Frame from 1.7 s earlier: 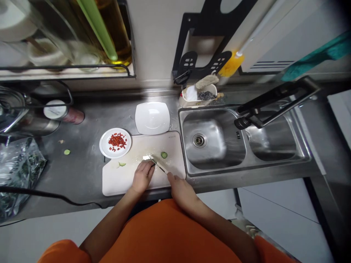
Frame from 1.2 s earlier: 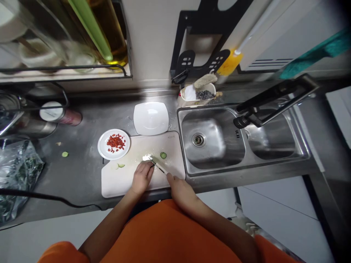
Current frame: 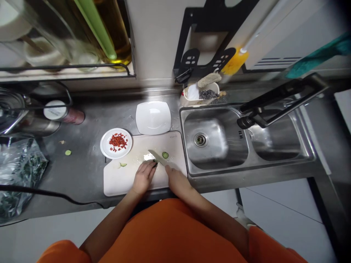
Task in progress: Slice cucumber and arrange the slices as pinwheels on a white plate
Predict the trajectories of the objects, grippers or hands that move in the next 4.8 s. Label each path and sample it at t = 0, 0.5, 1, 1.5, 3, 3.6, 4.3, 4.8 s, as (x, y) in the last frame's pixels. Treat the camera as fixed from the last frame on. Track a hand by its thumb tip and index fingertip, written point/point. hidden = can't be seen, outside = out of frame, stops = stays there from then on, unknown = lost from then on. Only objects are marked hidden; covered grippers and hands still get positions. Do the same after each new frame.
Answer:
kitchen knife: (159, 159) (163, 167) (162, 167) (159, 162) (162, 168) (161, 166) (156, 159) (159, 160)
right hand: (174, 176)/(167, 170) (178, 185)/(172, 181) (178, 183)/(171, 182) (175, 179)/(168, 176) (179, 184)/(172, 182) (177, 182)/(171, 180) (169, 175)/(163, 172) (174, 177)/(168, 172)

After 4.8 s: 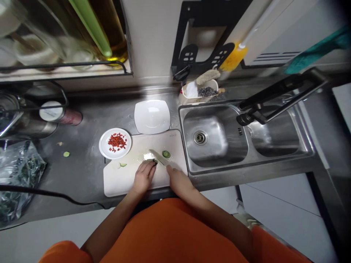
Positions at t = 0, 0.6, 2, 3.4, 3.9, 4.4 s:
kitchen knife: (160, 159) (164, 167) (157, 161) (162, 165) (160, 164) (156, 160)
right hand: (175, 176)/(168, 170) (180, 185)/(173, 182) (171, 176)/(165, 173) (178, 182)/(172, 180) (176, 181)/(170, 178) (171, 175)/(165, 173)

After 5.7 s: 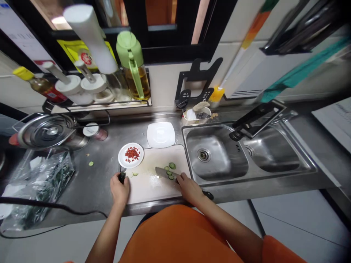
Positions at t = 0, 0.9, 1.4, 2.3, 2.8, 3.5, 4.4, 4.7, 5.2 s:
kitchen knife: (168, 175) (172, 173) (178, 175) (177, 185) (176, 185) (173, 182) (173, 177) (172, 175) (169, 177)
round cucumber slice: hidden hidden hidden hidden (167, 167) (157, 165) (159, 170) stops
left hand: (125, 177)/(121, 173) (163, 177)/(163, 170) (174, 177)/(174, 170) (163, 164)/(165, 161) (166, 169)/(168, 168) (156, 166)/(154, 165) (158, 174)/(157, 170) (158, 172)/(159, 169) (158, 171)/(158, 167)
right hand: (181, 182)/(178, 181) (187, 179)/(179, 177) (188, 179)/(181, 178) (194, 194)/(188, 193) (193, 193)/(188, 193) (185, 190)/(182, 189) (185, 189)/(179, 185) (180, 185)/(178, 183) (182, 189)/(176, 186)

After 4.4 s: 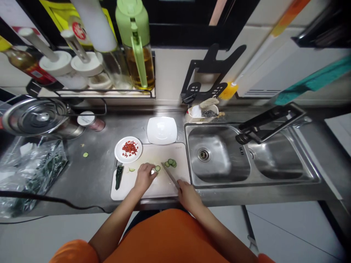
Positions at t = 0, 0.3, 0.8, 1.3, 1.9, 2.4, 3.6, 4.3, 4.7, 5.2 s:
round cucumber slice: (157, 168) (158, 167) (158, 166) (158, 166) (158, 166) (158, 166) (143, 160) stops
left hand: (156, 172)/(155, 167) (156, 169)/(157, 166) (156, 169)/(157, 164) (157, 169)/(157, 164) (156, 169)/(157, 164) (157, 167)/(156, 165) (166, 162)/(168, 156) (169, 162)/(172, 160) (170, 161)/(171, 162) (153, 166)/(155, 166)
right hand: (183, 190)/(177, 185) (178, 185)/(176, 183) (180, 191)/(174, 185) (178, 188)/(173, 184) (178, 190)/(172, 185) (185, 198)/(178, 194) (190, 196)/(182, 191) stops

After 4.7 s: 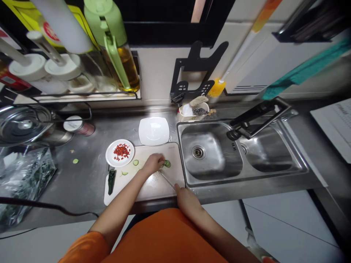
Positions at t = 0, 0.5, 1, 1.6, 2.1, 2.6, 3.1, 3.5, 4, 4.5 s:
kitchen knife: (168, 180) (166, 178) (159, 175) (156, 175) (155, 176) (159, 179) (162, 182) stops
left hand: (163, 161)/(164, 162) (146, 167)/(148, 167) (146, 170)/(147, 166) (147, 170)/(147, 165) (147, 170)/(147, 166) (147, 169)/(147, 165) (145, 167)/(147, 168) (144, 166)/(145, 166) (146, 168)/(148, 168) (147, 167)/(148, 164)
right hand: (184, 195)/(176, 191) (182, 194)/(175, 189) (172, 191)/(165, 181) (167, 191)/(162, 182) (167, 191)/(162, 184) (172, 196)/(166, 190) (175, 199)/(169, 189) (176, 198)/(170, 188) (177, 199)/(171, 191) (178, 198)/(171, 191)

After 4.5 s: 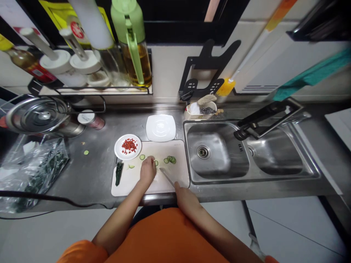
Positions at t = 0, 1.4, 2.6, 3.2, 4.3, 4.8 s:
round cucumber slice: (156, 163) (142, 157) (142, 157) (142, 157) (142, 157) hidden
round cucumber slice: hidden (168, 162) (157, 163) (158, 164) (151, 159) (142, 158)
left hand: (153, 162)/(155, 160) (166, 163)/(165, 163) (156, 165)/(156, 163) (155, 166)/(157, 162) (151, 160)/(150, 162) (142, 159)/(142, 157)
right hand: (183, 193)/(176, 186) (190, 196)/(182, 190) (180, 187)/(175, 178) (176, 186)/(172, 181) (186, 195)/(178, 188) (186, 193)/(178, 187)

